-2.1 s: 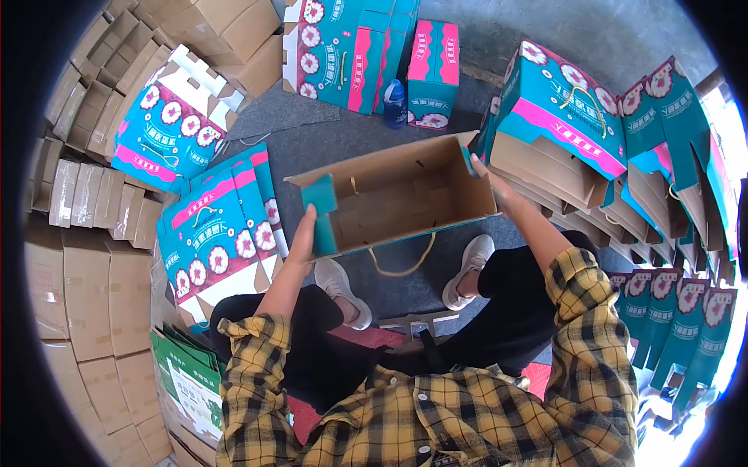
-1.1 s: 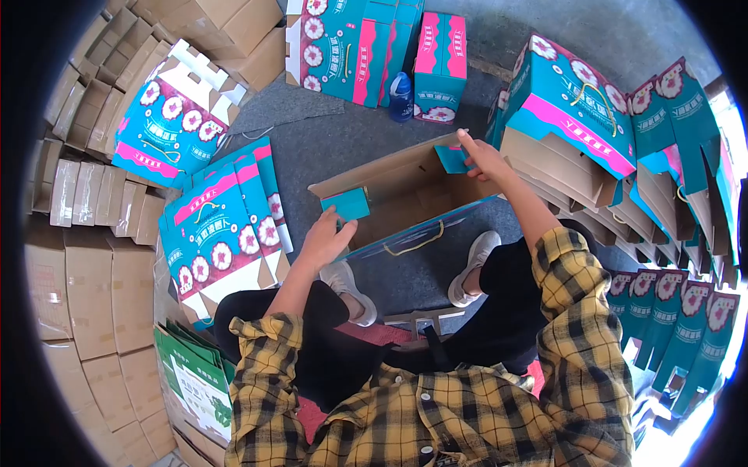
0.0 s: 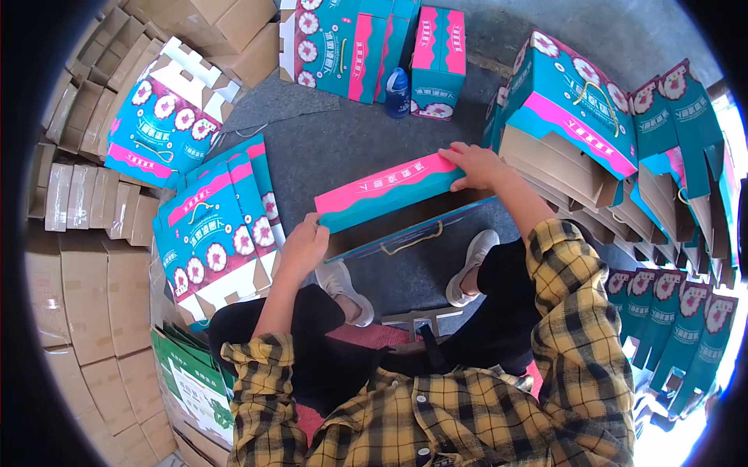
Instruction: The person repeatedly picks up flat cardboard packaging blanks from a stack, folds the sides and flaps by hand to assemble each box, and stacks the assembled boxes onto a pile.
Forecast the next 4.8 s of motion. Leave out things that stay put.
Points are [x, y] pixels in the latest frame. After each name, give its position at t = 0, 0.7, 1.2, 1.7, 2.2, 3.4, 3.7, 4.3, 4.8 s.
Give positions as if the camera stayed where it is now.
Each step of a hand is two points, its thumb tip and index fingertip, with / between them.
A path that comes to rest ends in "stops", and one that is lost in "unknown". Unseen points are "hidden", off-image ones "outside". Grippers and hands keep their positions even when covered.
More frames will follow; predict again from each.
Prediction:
teal and pink cardboard gift box: [403, 208] [401, 207] [400, 204] [403, 206] [404, 204] [580, 102] [598, 106] [593, 92] [593, 92]
left hand: [326, 219]/[319, 215] [349, 236]/[311, 203] [349, 236]/[312, 203] [349, 236]/[326, 209] [355, 233]/[337, 214] [538, 107]/[514, 54] [565, 96]/[542, 47] [426, 154]/[413, 127] [301, 300]/[311, 299]
right hand: [453, 188]/[442, 148] [456, 187]/[443, 148] [471, 164]/[475, 175] [460, 195]/[475, 181] [461, 196]/[476, 185] [640, 166]/[657, 164] [640, 158]/[649, 166] [650, 214]/[653, 208] [524, 209]/[522, 189]

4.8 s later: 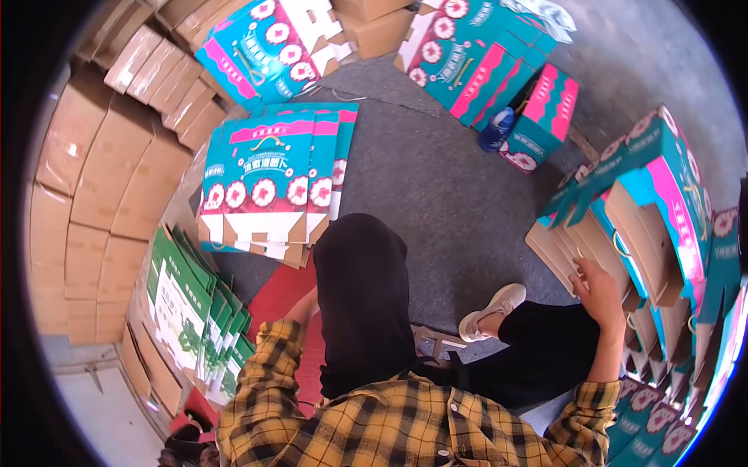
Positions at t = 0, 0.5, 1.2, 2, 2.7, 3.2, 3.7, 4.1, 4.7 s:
teal and pink cardboard gift box: [257, 187] [257, 187] [255, 178] [433, 188] [468, 190] [497, 189] [523, 195] [511, 199] [514, 195]
left hand: [335, 270]/[343, 273] [292, 241]/[291, 239] [270, 211]/[270, 211] [438, 226]/[442, 227] [477, 222]/[457, 197] [454, 200]/[460, 145] [456, 264]/[501, 235] [477, 273]/[494, 238] [494, 267]/[491, 232]
right hand: [576, 276]/[580, 259] [557, 277]/[560, 265] [555, 274]/[558, 260] [469, 266]/[475, 221] [488, 253]/[494, 218] [528, 211]/[519, 210] [547, 219]/[540, 216] [541, 227]/[540, 216] [542, 227]/[543, 215]

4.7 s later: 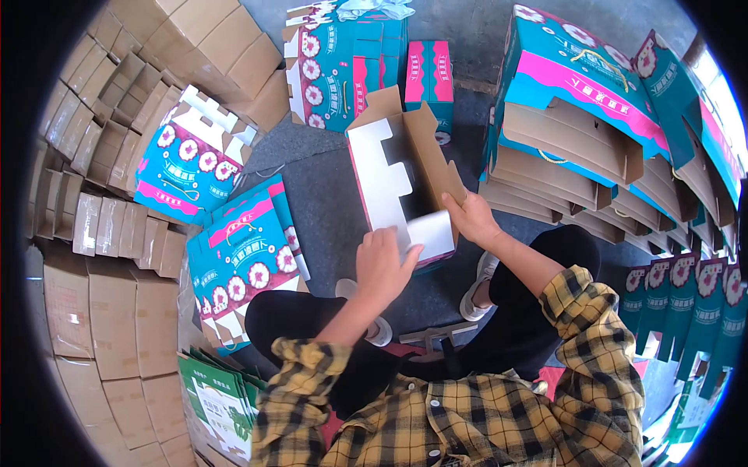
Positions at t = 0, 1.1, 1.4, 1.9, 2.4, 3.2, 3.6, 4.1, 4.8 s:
teal and pink cardboard gift box: [403, 181] [396, 209] [388, 206] [383, 209] [384, 211] [401, 249] [362, 160] [397, 208] [408, 231]
left hand: [418, 251]/[399, 224] [349, 265]/[364, 243] [350, 243]/[348, 227] [373, 246]/[356, 214] [379, 252]/[365, 225] [314, 234]/[335, 245] [281, 214]/[299, 211] [313, 234]/[320, 231] [365, 235]/[352, 241]
right hand: [444, 191]/[445, 180] [467, 150]/[457, 157] [452, 173]/[453, 178] [431, 217]/[417, 179] [433, 224]/[426, 197] [455, 173]/[454, 193] [468, 138]/[451, 143] [479, 179]/[469, 187] [451, 205]/[460, 203]

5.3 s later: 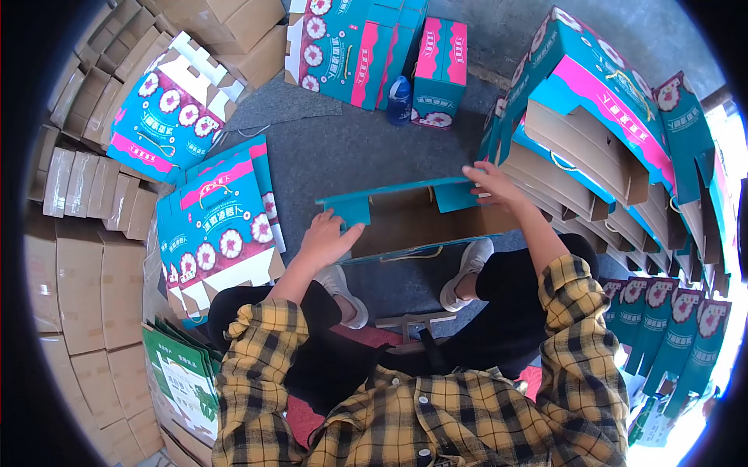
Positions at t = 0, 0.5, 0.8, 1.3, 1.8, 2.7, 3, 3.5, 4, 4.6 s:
teal and pink cardboard gift box: [409, 219] [407, 219] [405, 221] [405, 222] [407, 220] [382, 212] [371, 148] [551, 61] [601, 79] [600, 82]
left hand: [359, 226]/[338, 220] [325, 235]/[322, 238] [358, 228]/[349, 219] [355, 245]/[326, 197] [355, 244]/[327, 196] [333, 234]/[312, 215] [311, 187]/[280, 176] [529, 41]/outside [602, 53]/[585, 24] [598, 59]/[584, 36]
right hand: [466, 162]/[473, 167] [458, 216]/[458, 173] [459, 214]/[454, 173] [458, 213]/[453, 173] [468, 210]/[478, 212] [457, 216]/[477, 192] [479, 157]/[508, 119] [667, 144]/[701, 152] [677, 156]/[705, 163] [678, 170]/[702, 171]

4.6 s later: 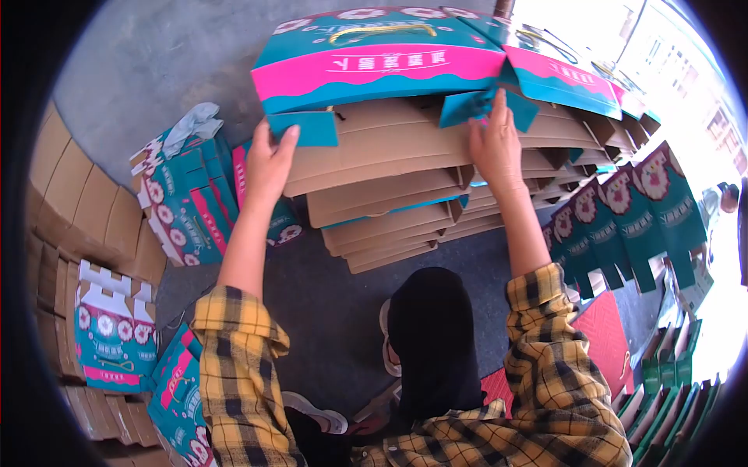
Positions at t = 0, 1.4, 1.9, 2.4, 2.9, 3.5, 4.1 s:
teal and pink cardboard gift box: [386, 196] [386, 196] [387, 196] [407, 256] [379, 181] [349, 178] [344, 170]
teal and pink cardboard gift box: [383, 93] [390, 122] [424, 133] [445, 136] [419, 93] [411, 97] [400, 78]
stack of teal and pink gift boxes: [392, 239] [392, 239] [402, 234] [414, 274] [395, 225] [384, 223] [381, 218]
left hand: [294, 123]/[280, 110] [284, 363]/[275, 341] [263, 373]/[256, 356] [253, 394]/[245, 376] [257, 382]/[250, 360] stops
right hand: [474, 117]/[503, 87] [416, 248]/[412, 254] [409, 227]/[408, 228] [421, 250]/[410, 247] [408, 218]/[404, 219] [398, 217]/[388, 216] [398, 217]/[389, 216]

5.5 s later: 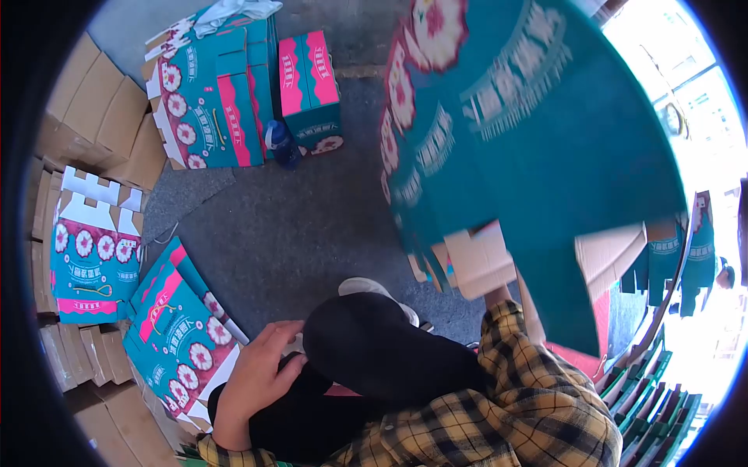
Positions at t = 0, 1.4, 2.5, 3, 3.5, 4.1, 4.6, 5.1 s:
teal and pink cardboard gift box: [450, 169] [617, 291] [642, 251] [631, 241] [636, 242] [635, 240] [641, 239] [645, 263]
teal and pink cardboard gift box: [549, 146] [681, 260] [680, 264] [676, 263] [680, 261] [674, 256] [671, 260] [681, 269]
stack of teal and pink gift boxes: [427, 228] [511, 295] [539, 255] [553, 252] [568, 250] [580, 248] [585, 247] [601, 274]
left hand: [300, 353]/[298, 321] [654, 306]/[673, 244] [500, 326]/[498, 285] [496, 325]/[498, 289] [496, 318]/[495, 284] [483, 315]/[487, 283] [487, 316]/[490, 286] [495, 320]/[499, 286]
right hand: [480, 220]/[475, 221] [559, 298]/[556, 298] [513, 312]/[511, 314] [524, 269]/[516, 267] [533, 266]/[525, 264] [544, 260]/[535, 258] [550, 258]/[540, 256] [488, 257]/[477, 258]

